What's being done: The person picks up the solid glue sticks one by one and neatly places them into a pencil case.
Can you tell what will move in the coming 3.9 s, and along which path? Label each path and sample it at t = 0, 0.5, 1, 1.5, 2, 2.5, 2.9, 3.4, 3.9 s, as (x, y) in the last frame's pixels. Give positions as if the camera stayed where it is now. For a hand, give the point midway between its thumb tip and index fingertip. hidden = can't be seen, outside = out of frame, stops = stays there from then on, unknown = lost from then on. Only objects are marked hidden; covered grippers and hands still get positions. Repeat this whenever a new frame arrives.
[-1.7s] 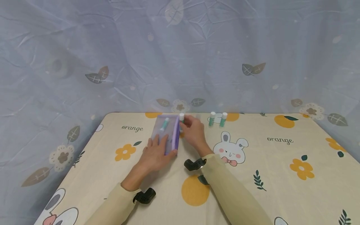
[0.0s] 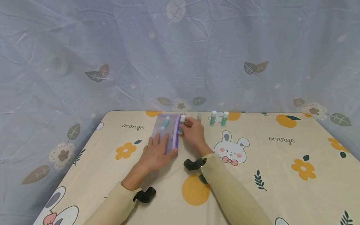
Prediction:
green glue stick with white cap: (182, 124) (180, 125) (178, 126) (168, 125) stops
right hand: (181, 122) (179, 123) (178, 125) (178, 126) (180, 122) (180, 117) (179, 112) (182, 107) (189, 103)

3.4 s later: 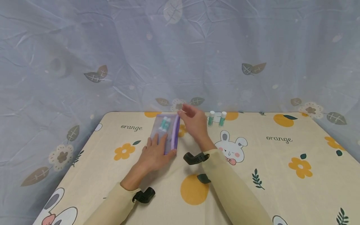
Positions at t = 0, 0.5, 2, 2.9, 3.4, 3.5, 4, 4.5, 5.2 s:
right hand: (181, 108) (187, 104) (221, 95) (228, 97) (226, 106) (225, 107) (224, 111) (221, 115) (222, 116)

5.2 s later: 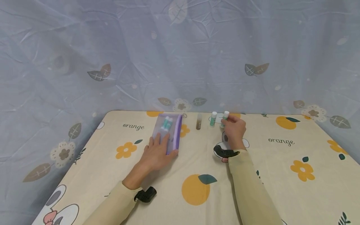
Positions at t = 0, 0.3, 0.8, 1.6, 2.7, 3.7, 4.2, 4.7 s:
green glue stick with white cap: (224, 119) (225, 118) (227, 114) (230, 106) (227, 103) (204, 104) (194, 106) (189, 107)
right hand: (224, 117) (224, 116) (226, 112) (229, 103) (226, 102) (203, 103) (192, 105) (187, 106)

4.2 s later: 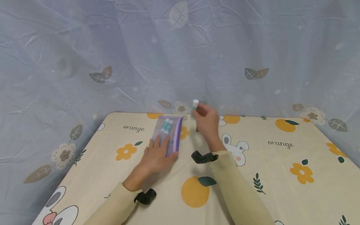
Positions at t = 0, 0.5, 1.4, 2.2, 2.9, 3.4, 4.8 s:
green glue stick with white cap: (194, 109) (189, 109) (185, 110) (182, 121) (182, 125) (182, 126) (179, 130)
right hand: (192, 108) (187, 108) (184, 109) (181, 119) (181, 123) (181, 124) (179, 128)

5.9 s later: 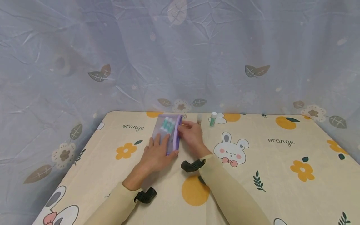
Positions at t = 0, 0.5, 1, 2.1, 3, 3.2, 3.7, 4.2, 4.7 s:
right hand: (180, 124) (179, 121) (178, 118) (182, 107) (196, 100) (201, 99) (212, 97) (219, 96) (219, 98)

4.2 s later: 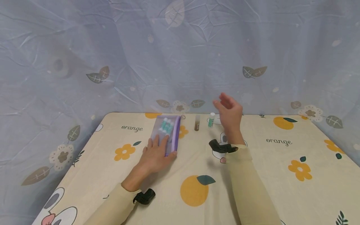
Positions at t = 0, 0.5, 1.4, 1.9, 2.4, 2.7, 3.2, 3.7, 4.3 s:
green glue stick with white cap: (211, 120) (211, 120) (211, 120) (211, 120) (211, 120) (211, 119) (212, 115) (212, 108) (213, 105)
right hand: (217, 97) (217, 99) (212, 111) (211, 115) (210, 117) (210, 116) (212, 110) (213, 104) (213, 100)

